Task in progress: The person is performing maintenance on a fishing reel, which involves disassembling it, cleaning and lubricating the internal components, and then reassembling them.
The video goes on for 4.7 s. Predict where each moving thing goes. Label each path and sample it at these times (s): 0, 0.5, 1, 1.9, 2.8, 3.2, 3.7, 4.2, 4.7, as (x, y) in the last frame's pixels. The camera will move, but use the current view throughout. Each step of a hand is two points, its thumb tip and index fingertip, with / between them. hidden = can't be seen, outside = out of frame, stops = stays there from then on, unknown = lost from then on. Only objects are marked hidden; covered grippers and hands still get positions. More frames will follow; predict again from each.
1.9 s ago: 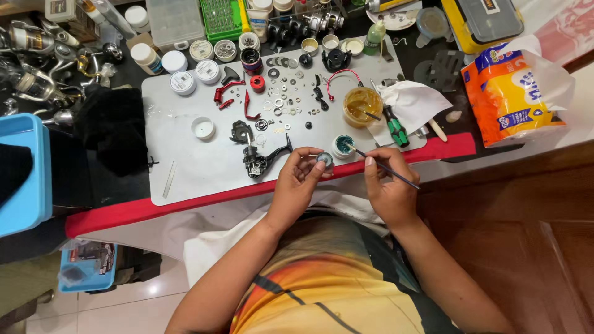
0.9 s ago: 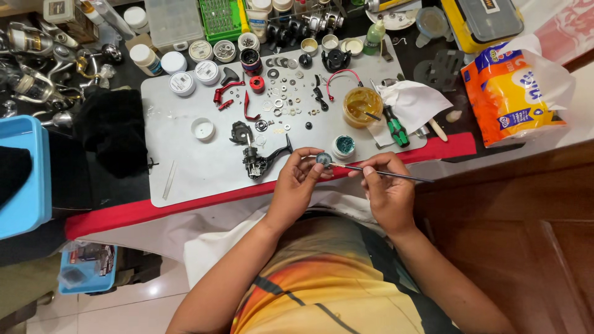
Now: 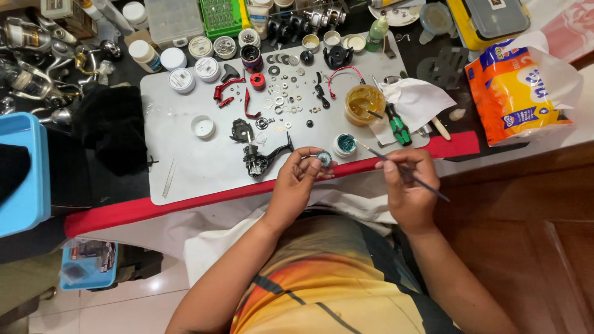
thin black paintbrush: (402, 170) (386, 149) (365, 142) (297, 108) stops
silver drive gear: (323, 160) (317, 158) (315, 159) (301, 164) (271, 137) (267, 142) (274, 137) (260, 137) (256, 139)
black reel body with shaft: (259, 161) (259, 161) (259, 161) (259, 161) (255, 161) (252, 161) (260, 161) (267, 150) (272, 151)
left hand: (316, 161)/(321, 152) (304, 157)/(323, 153) (301, 159)/(325, 156) (292, 166)/(315, 165) (252, 146)/(238, 148) (250, 151)/(236, 146) (237, 136)/(260, 142) (236, 128)/(266, 127) (260, 162)/(270, 124)
right hand: (390, 160)/(392, 159) (388, 151)/(386, 148) (371, 153)/(360, 145) (302, 165)/(302, 162) (273, 138)/(273, 137) (272, 146)/(268, 145) (280, 138)/(280, 135) (268, 139)/(263, 136) (264, 143)/(257, 138)

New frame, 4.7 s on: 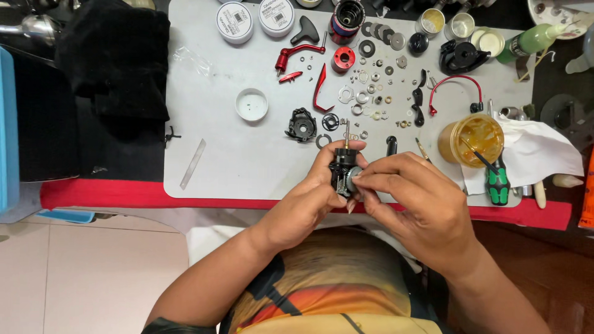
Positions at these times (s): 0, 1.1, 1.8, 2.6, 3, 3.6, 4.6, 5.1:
silver drive gear: (353, 180) (353, 180) (353, 179) (288, 170) (285, 142) (284, 142) (280, 143) (282, 146)
black reel body with shaft: (344, 173) (347, 173) (347, 170) (283, 164) (280, 140) stops
left hand: (340, 202)/(362, 145) (347, 195)/(365, 146) (352, 189)/(362, 138) (290, 189)/(292, 130) (286, 161)/(279, 102) (286, 159)/(279, 107) (280, 163)/(274, 107) (282, 166)/(274, 107)
right hand: (361, 187)/(358, 182) (362, 190)/(373, 180) (353, 183)/(360, 174) (377, 153)/(381, 144) (357, 139)/(356, 133) (350, 134)/(354, 130) (367, 173)/(358, 159) (368, 184)/(359, 179)

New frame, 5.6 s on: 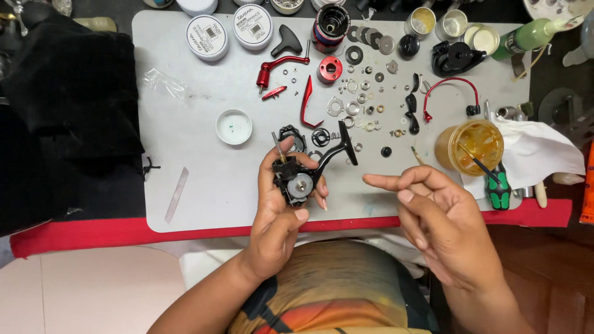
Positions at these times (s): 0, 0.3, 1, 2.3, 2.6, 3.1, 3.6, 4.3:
silver drive gear: (300, 186) (321, 189) (316, 190) (291, 180) (303, 183) (312, 188) stops
black reel body with shaft: (294, 178) (315, 181) (311, 182) (285, 173) (297, 176) (307, 179) stops
tiny brass shim washer: (368, 178) (346, 186) (317, 189) hidden hidden hidden hidden hidden
tiny brass shim washer: hidden hidden hidden (344, 167) (356, 188) (315, 187) (318, 191) (315, 192)
left hand: (304, 212)/(289, 143) (320, 215)/(311, 147) (308, 211)/(312, 150) (267, 193)/(282, 140) (289, 197)/(295, 143) (287, 194)/(309, 148) stops
right hand: (401, 191)/(399, 193) (382, 199)/(383, 202) (339, 225)/(333, 217) (359, 194)/(348, 179) (390, 192)/(384, 190) (341, 215)/(337, 202) (323, 204)/(340, 197) (336, 225)/(325, 210)

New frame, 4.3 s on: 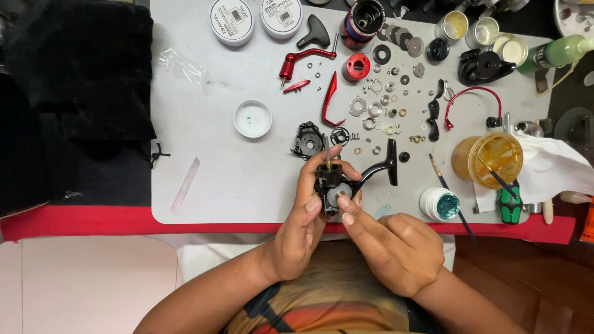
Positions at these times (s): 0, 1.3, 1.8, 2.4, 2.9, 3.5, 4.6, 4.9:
silver drive gear: (339, 195) (341, 199) (324, 185) (309, 192) (318, 191) (334, 198) stops
black reel body with shaft: (333, 185) (336, 188) (316, 180) (302, 185) (312, 184) (328, 187) stops
tiny brass shim washer: (357, 151) (357, 151) (360, 159) (362, 168) (375, 186) (344, 192) (339, 194) (340, 196)
left hand: (313, 200)/(338, 151) (317, 203)/(343, 152) (294, 198)/(314, 148) (279, 195)/(303, 157) (290, 195)/(313, 157) (326, 211)/(335, 158) stops
right hand: (359, 232)/(350, 215) (348, 210)/(377, 196) (380, 191)/(384, 181) (371, 185)/(364, 172) (412, 191)/(411, 193) (368, 211)/(379, 206) (359, 211)/(378, 206) (357, 211)/(378, 207)

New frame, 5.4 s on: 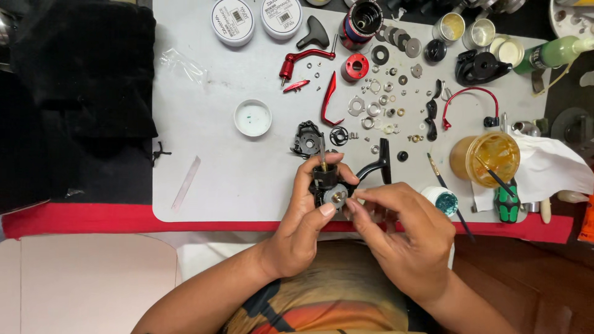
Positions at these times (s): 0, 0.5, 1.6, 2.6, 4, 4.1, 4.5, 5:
silver drive gear: (336, 197) (342, 203) (340, 197) (344, 199) (339, 199) (341, 200) (347, 210) (355, 225)
black reel body with shaft: (329, 185) (338, 189) (334, 185) (341, 188) (338, 189) (340, 190) (349, 199) (358, 218)
tiny brass shim washer: (354, 199) (346, 201) (342, 198) (341, 206) hidden hidden hidden hidden
left hand: (329, 206)/(339, 159) (330, 206)/(350, 163) (323, 203)/(345, 160) (336, 211)/(351, 162) (330, 200)/(344, 163) (331, 202)/(346, 163) (339, 211)/(352, 165) (337, 239)/(336, 176)
right hand: (351, 204)/(360, 195) (355, 212)/(355, 204) (350, 207)/(350, 200) (349, 221)/(341, 208) (342, 233)/(361, 236) (359, 219)/(367, 212) (371, 227)/(376, 214) (404, 221)/(385, 200)

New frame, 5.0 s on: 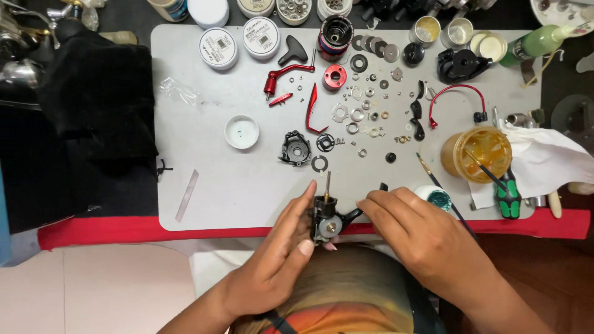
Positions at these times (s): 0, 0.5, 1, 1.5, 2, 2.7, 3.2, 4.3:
silver drive gear: (329, 226) (332, 219) (314, 214) hidden hidden hidden hidden (271, 183)
black reel body with shaft: (328, 219) (330, 211) (314, 209) (268, 171) stops
black reel side cover: (296, 149) (296, 151) (279, 163) (261, 194) (271, 198) (267, 212) (275, 214) (348, 220)
dark split ring washer: (319, 163) (319, 163) (319, 163) (319, 163) (319, 163) (316, 169) (326, 164) (360, 193)
left hand: (311, 240)/(312, 182) (305, 169)/(288, 127) (286, 186)/(271, 133) (230, 202)/(272, 167) (245, 208)/(281, 170) (250, 224)/(268, 186) (262, 226)/(276, 198) (359, 208)/(355, 205)
right hand: (384, 221)/(364, 202) (390, 220)/(368, 199) (350, 222)/(348, 205) (291, 205)/(296, 201) (337, 179)/(340, 166) (315, 175)/(325, 167) (324, 167)/(336, 156) (371, 199)/(378, 186)

